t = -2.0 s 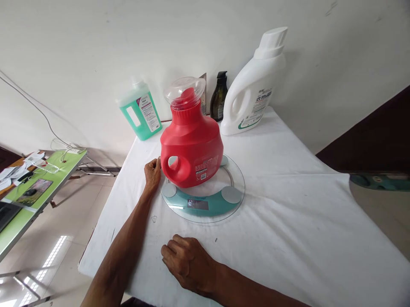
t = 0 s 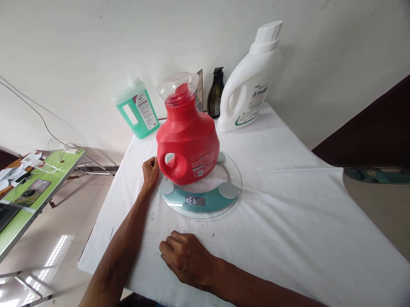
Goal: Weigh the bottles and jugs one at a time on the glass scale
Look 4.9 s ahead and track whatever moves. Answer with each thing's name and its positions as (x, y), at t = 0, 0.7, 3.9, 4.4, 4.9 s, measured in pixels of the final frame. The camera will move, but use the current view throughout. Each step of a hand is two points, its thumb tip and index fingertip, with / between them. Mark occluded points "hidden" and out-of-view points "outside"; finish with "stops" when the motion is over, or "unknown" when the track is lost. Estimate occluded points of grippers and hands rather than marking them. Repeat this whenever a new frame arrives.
translucent jug of green liquid: (137, 109) (137, 109) (136, 114) (169, 131) (194, 145)
left hand: (161, 156)/(153, 168) (160, 155)/(154, 169) (133, 109)/(126, 124) (153, 127)/(144, 149) (183, 144)/(165, 161)

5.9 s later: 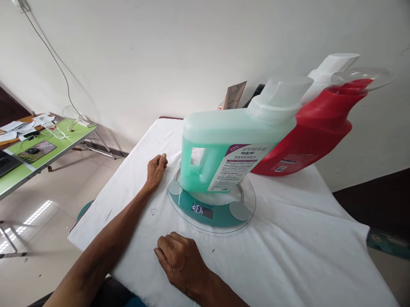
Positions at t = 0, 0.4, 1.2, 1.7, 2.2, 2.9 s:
translucent jug of green liquid: (231, 147) (231, 147) (231, 147) (231, 147) (231, 147) (216, 148)
left hand: (166, 153)/(165, 166) (169, 157)/(166, 168) (170, 157)/(166, 168) (170, 158)/(166, 168) (170, 157)/(167, 167) (217, 150)/(195, 156)
right hand: (162, 246)/(164, 260) (162, 247)/(164, 261) (160, 246)/(162, 259) (160, 246)/(162, 259) (159, 247)/(161, 258) (153, 250)/(157, 251)

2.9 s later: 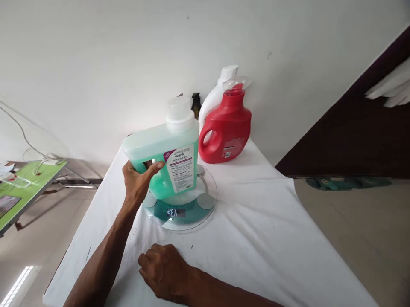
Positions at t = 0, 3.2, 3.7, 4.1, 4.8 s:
translucent jug of green liquid: (167, 158) (260, 143) stops
beige squeeze tube: hidden (163, 116) (169, 152) stops
left hand: (162, 161)/(150, 170) (179, 129)/(175, 129) (183, 172)/(179, 164) (155, 159)/(161, 159) (139, 163)/(145, 171)

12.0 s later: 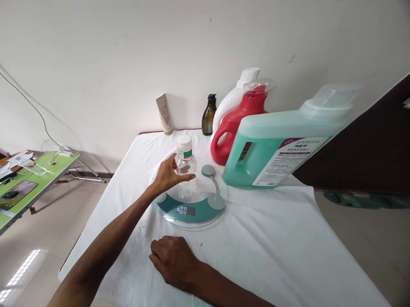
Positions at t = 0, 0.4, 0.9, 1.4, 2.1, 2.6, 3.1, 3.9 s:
left hand: (196, 176)/(185, 161) (152, 156)/(158, 162) (151, 160)/(156, 168) (152, 161)/(156, 168) (153, 163)/(156, 168) stops

